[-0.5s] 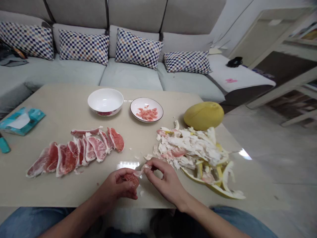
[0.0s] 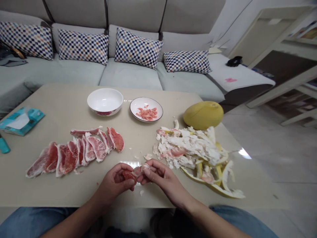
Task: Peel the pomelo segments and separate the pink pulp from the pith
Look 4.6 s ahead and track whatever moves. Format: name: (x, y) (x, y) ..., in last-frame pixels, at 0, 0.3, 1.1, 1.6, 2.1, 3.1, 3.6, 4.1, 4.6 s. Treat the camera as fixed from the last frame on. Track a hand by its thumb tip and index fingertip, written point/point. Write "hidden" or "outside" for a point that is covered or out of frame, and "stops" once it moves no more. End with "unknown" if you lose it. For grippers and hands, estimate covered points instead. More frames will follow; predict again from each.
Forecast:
pink pomelo pulp piece: (129, 177) (131, 180) (132, 178) (135, 180) (136, 181) (127, 167) (121, 161) (128, 171) (128, 172)
thin pale pomelo membrane: (141, 172) (147, 169) (168, 152) hidden hidden hidden hidden hidden hidden
left hand: (136, 181)/(133, 173) (138, 188)/(135, 171) (137, 185)/(133, 173) (136, 186)/(136, 176) (137, 186)/(136, 179) (127, 167)/(128, 163) (120, 162)/(121, 154) (130, 176)/(128, 167) (130, 176)/(130, 168)
right hand: (146, 169)/(143, 174) (151, 160)/(148, 165) (173, 147)/(171, 146) (139, 188)/(137, 178) (139, 188)/(134, 180) (149, 143)/(145, 148) (146, 122)/(144, 121) (129, 177)/(130, 170) (128, 179)/(130, 174)

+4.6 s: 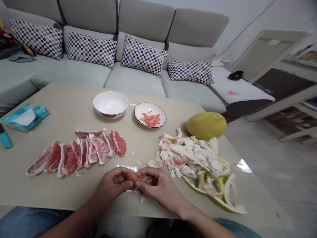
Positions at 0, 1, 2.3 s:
pink pomelo pulp piece: (133, 178) (134, 175) (176, 148)
left hand: (134, 182)/(134, 174) (133, 179)/(133, 173) (162, 110)/(160, 109)
right hand: (133, 185)/(134, 180) (137, 178)/(137, 174) (181, 149)/(175, 151)

